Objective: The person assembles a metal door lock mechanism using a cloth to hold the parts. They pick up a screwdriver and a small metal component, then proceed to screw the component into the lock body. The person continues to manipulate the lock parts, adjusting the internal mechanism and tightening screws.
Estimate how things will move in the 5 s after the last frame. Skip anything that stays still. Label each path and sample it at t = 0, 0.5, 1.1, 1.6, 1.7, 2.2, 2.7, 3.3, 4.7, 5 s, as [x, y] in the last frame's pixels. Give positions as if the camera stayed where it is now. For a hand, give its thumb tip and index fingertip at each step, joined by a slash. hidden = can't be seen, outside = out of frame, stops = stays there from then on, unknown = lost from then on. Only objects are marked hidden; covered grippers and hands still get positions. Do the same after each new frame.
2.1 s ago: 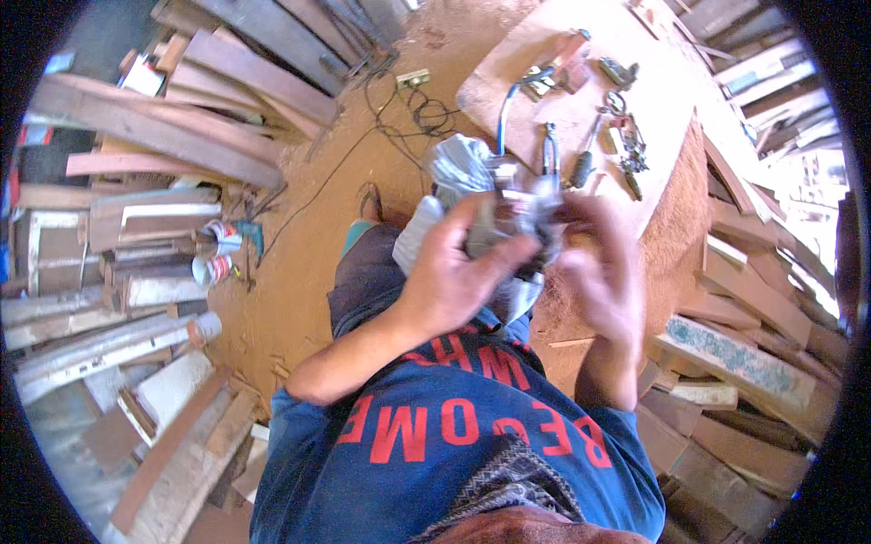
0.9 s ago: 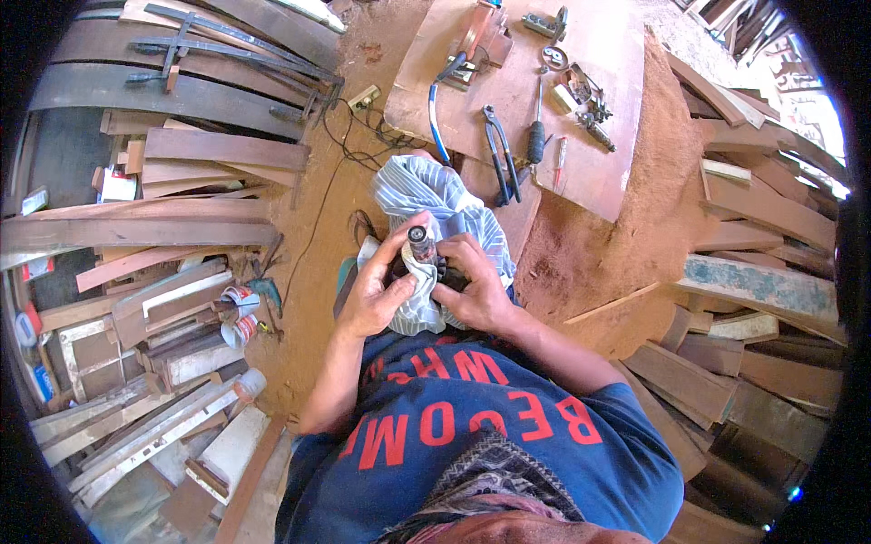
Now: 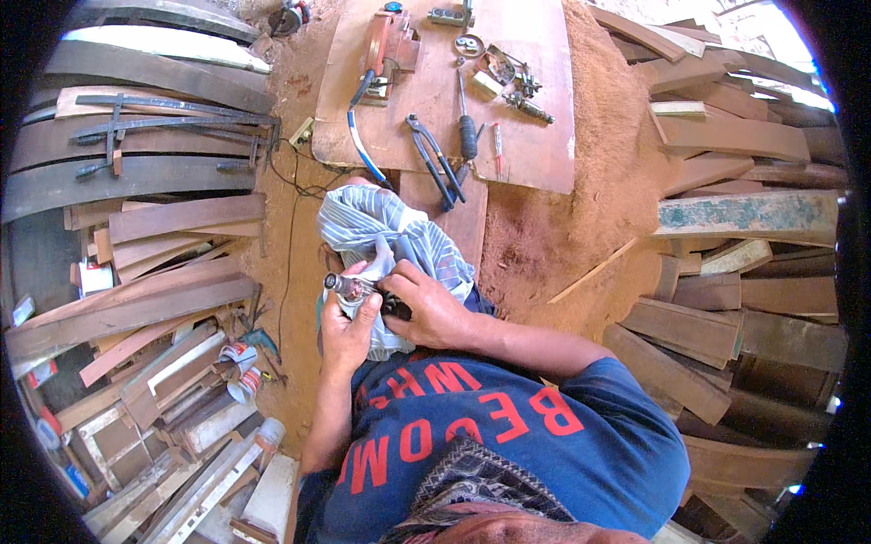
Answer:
metal motor armature with bearing: [357, 290] [358, 301] [367, 275] [381, 276] [386, 280] [406, 298] [397, 293] [390, 287] [374, 273] [372, 272]
blue-handled pincers: [434, 156] [434, 156] [433, 159] [424, 141] stops
left hand: [382, 298]/[363, 267] [394, 301]/[373, 282] [401, 270]/[385, 274] [416, 275]/[397, 272] [419, 278]/[400, 272] [434, 292]/[414, 281] [425, 291]/[406, 277] [415, 283]/[402, 274] [400, 275]/[389, 271] [399, 274]/[388, 270]
right hand: [389, 319]/[381, 287] [454, 198]/[455, 190] [460, 170]/[466, 167] [428, 176]/[443, 157] [423, 172]/[439, 154] [460, 167]/[469, 166] [497, 162]/[499, 161] [504, 151]/[507, 152] [533, 113]/[539, 102] [519, 89]/[535, 86]

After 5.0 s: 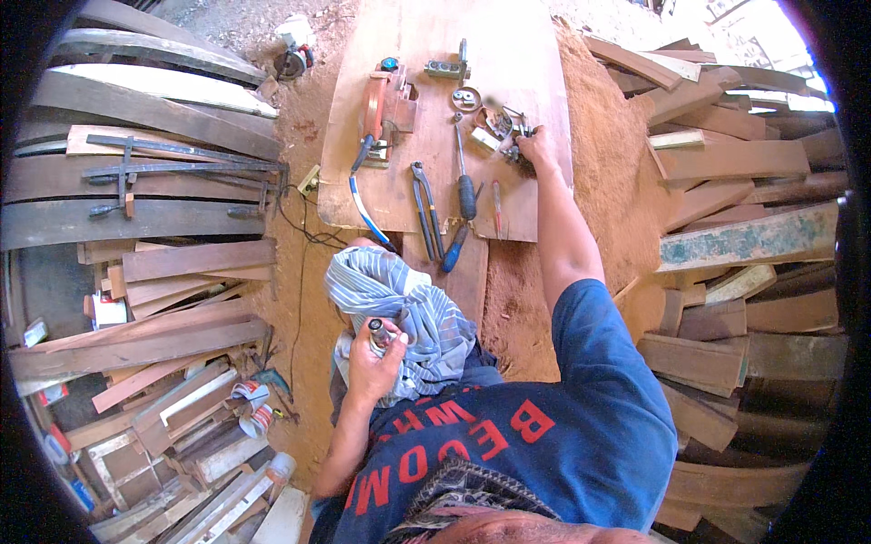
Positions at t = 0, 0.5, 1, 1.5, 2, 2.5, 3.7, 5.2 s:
metal motor armature with bearing: [378, 335] [378, 331] [389, 325] [386, 314] [391, 300] [391, 295] [382, 321] [371, 329]
metal bearing puller with T-handle: [517, 126] [531, 126] [505, 189] [414, 256] [390, 264] [384, 272] [366, 298] [349, 313]
left hand: [403, 336]/[393, 332] [403, 336]/[393, 330] [410, 334]/[399, 320] [397, 330]/[388, 303] [399, 313]/[390, 283] [390, 305]/[396, 290] [365, 314]/[383, 296] [346, 325]/[369, 299]
right hand: [519, 138]/[535, 133] [532, 137]/[534, 129] [514, 197]/[499, 180] [425, 260]/[419, 253] [391, 252]/[395, 249] [383, 269]/[387, 261] [380, 298]/[378, 277] [386, 326]/[376, 312]

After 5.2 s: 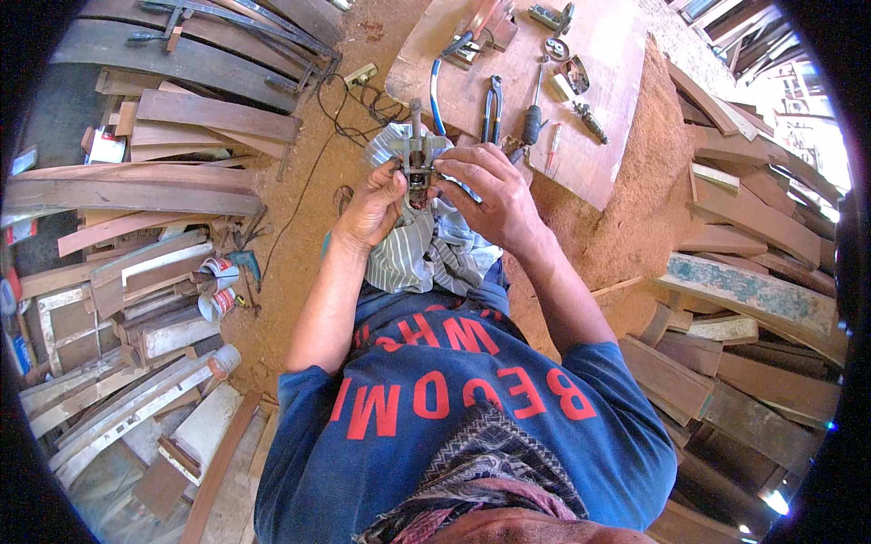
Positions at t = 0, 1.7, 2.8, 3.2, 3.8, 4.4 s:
right hand: [443, 189]/[443, 166] [469, 168]/[485, 121] [483, 150]/[505, 106] [489, 190]/[464, 168] [466, 173]/[474, 136] [453, 183]/[458, 142]

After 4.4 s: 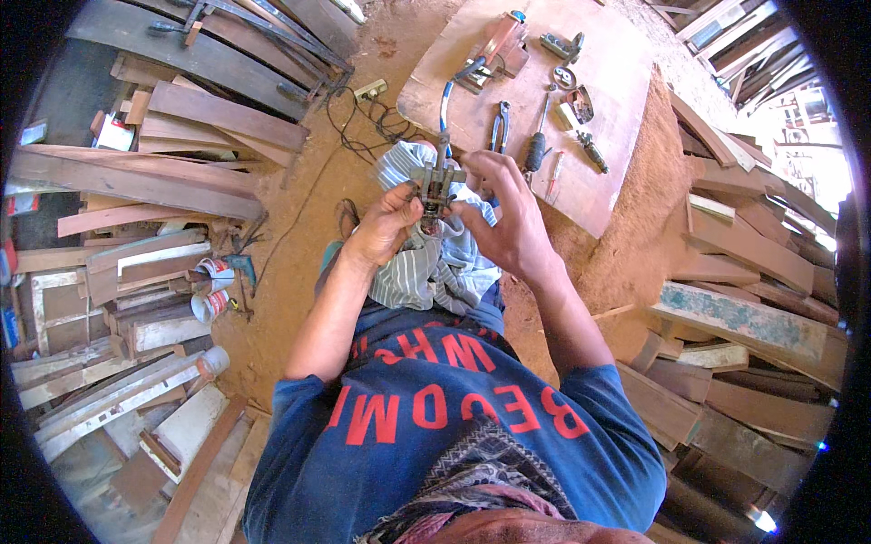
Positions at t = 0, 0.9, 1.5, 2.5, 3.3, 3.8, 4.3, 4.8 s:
metal motor armature with bearing: [431, 219] [439, 230] [441, 239] [448, 257] [453, 222] hidden hidden hidden
metal bearing puller with T-handle: [438, 182] [445, 198] [453, 213] [473, 257] [475, 213] [464, 218] stops
left hand: [417, 202]/[441, 188] [428, 226]/[454, 202] [432, 241]/[461, 193] [447, 281]/[473, 253] [465, 235]/[476, 213] stops
right hand: [461, 204]/[469, 166] [456, 185]/[434, 173] [468, 205]/[425, 181] [488, 189]/[438, 198] [463, 233]/[444, 186] [446, 215]/[434, 189] [442, 196]/[429, 174] [431, 190]/[418, 173]

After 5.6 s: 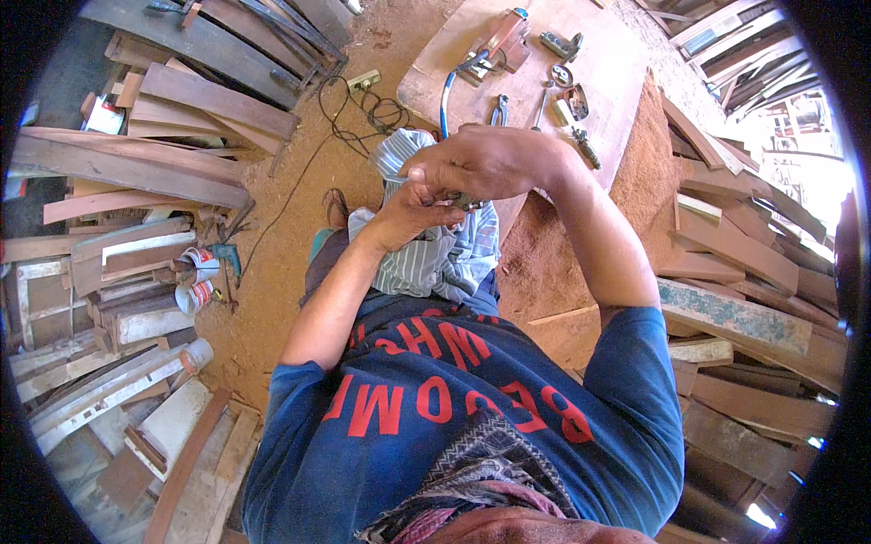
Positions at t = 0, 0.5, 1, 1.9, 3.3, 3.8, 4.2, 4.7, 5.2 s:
metal motor armature with bearing: hidden hidden hidden [448, 208] [433, 204] [427, 198] [426, 196] [427, 192] [425, 188]
metal bearing puller with T-handle: [464, 201] [466, 199] [460, 199] [460, 186] [439, 168] [429, 159] stops
left hand: [460, 217]/[468, 197] [461, 216]/[469, 199] [459, 215]/[469, 194] [449, 210]/[464, 195] [424, 193]/[444, 178] [417, 185]/[438, 171] [417, 180]/[438, 177] stops
right hand: [418, 178]/[424, 182] [416, 162]/[427, 159] [419, 170]/[422, 166] [408, 141]/[415, 144] [382, 159]/[390, 151] [445, 139]/[447, 128] [411, 132]/[404, 124] [437, 125]/[428, 113] [418, 142]/[410, 124]

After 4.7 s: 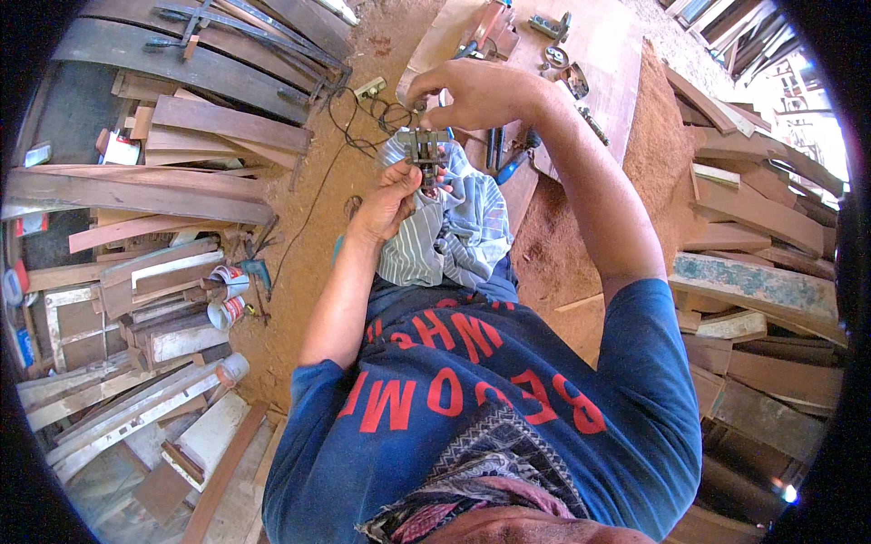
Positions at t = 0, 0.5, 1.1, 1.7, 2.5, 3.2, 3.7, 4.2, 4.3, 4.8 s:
right hand: [427, 116]/[419, 106] [407, 132]/[400, 117] [416, 85]/[426, 81] [390, 76]/[403, 89] [398, 125]/[390, 113] [427, 118]/[440, 106] [420, 146]/[413, 133] [432, 116]/[427, 100] [434, 114]/[428, 97] [406, 133]/[397, 122]

